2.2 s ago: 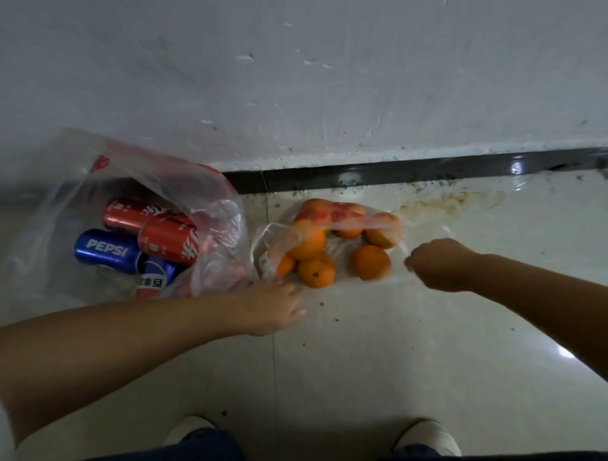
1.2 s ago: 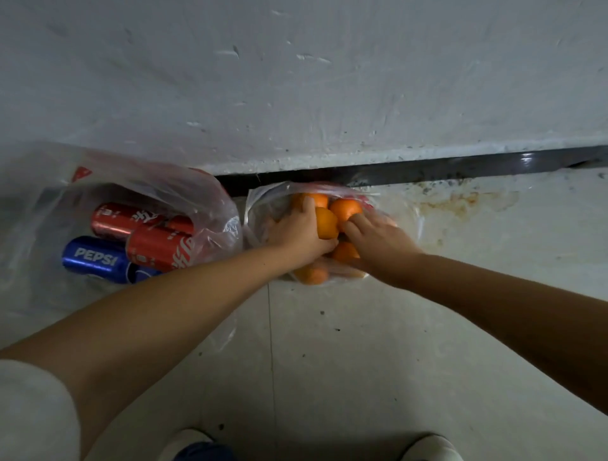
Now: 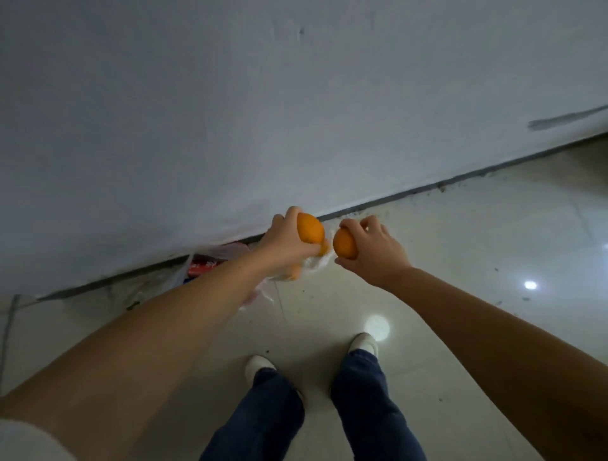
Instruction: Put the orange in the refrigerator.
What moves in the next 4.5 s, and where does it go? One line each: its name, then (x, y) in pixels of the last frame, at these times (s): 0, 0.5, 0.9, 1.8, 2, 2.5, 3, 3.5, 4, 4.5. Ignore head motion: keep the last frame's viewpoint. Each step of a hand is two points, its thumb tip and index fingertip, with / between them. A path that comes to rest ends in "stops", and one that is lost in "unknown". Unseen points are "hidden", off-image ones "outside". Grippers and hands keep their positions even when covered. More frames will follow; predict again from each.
orange: (309, 229) outside hidden hidden hidden hidden hidden hidden hidden hidden
left hand: (325, 247)/(304, 212) outside unknown
right hand: (335, 258)/(342, 221) outside unknown

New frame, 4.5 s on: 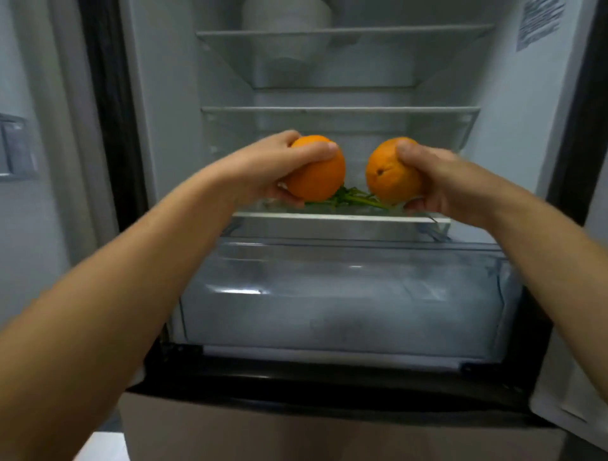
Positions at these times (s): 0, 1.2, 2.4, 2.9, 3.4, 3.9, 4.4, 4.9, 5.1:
orange: (314, 168) (308, 256) hidden hidden hidden hidden hidden hidden hidden
orange: (396, 171) (336, 254) hidden hidden hidden hidden hidden hidden hidden
left hand: (332, 141)/(324, 149) (316, 266)/(315, 252) unknown
right hand: (389, 144)/(378, 159) (329, 254)/(320, 235) outside unknown

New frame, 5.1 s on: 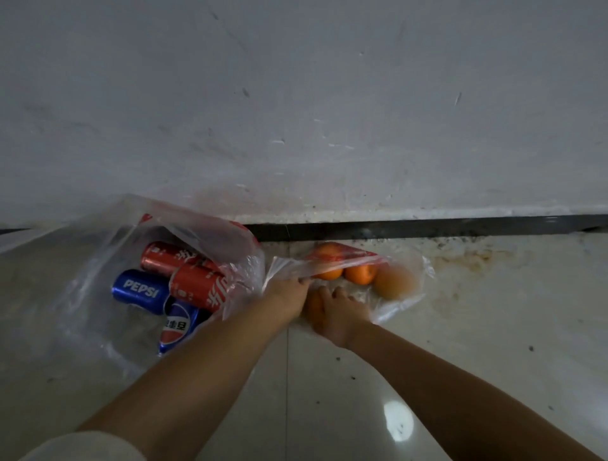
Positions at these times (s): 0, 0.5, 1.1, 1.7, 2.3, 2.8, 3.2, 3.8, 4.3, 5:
orange: (315, 292) (331, 292) hidden hidden hidden hidden hidden hidden hidden hidden
orange: (314, 306) (366, 296) hidden hidden hidden hidden hidden hidden hidden hidden
left hand: (310, 282)/(308, 273) (348, 316)/(341, 263) unknown
right hand: (312, 322)/(319, 284) (360, 315)/(375, 265) unknown

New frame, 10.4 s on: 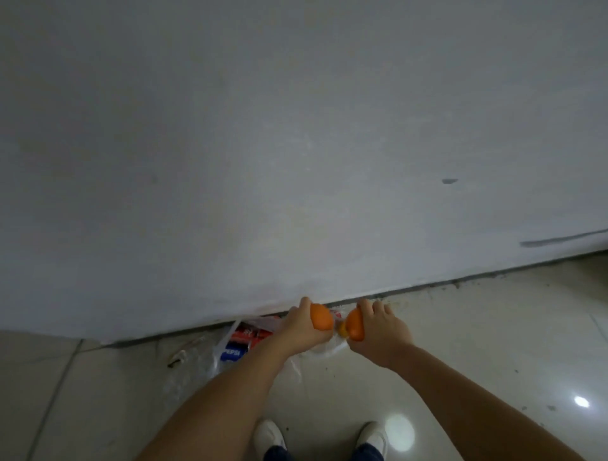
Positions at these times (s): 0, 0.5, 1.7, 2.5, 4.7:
orange: (321, 317) (415, 293) hidden hidden hidden
orange: (354, 324) (470, 349) hidden hidden hidden
left hand: (336, 331)/(314, 309) (426, 327)/(408, 265) unknown
right hand: (346, 335)/(358, 302) (444, 368)/(492, 322) unknown

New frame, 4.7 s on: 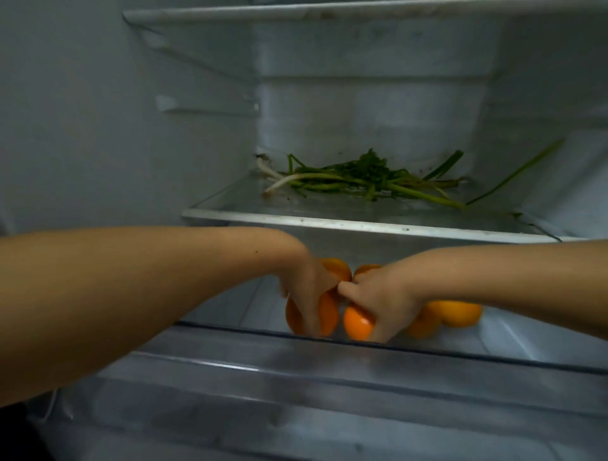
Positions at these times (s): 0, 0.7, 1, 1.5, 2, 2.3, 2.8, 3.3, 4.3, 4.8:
orange: (312, 313) (304, 341) (304, 341) hidden hidden hidden hidden hidden hidden hidden
orange: (361, 321) (365, 350) (365, 350) hidden hidden hidden hidden hidden hidden hidden
left hand: (316, 330)/(332, 299) (283, 200)/(281, 182) (208, 326)/(212, 285) unknown
right hand: (361, 345)/(345, 298) (386, 241)/(396, 232) (398, 429)/(401, 343) unknown

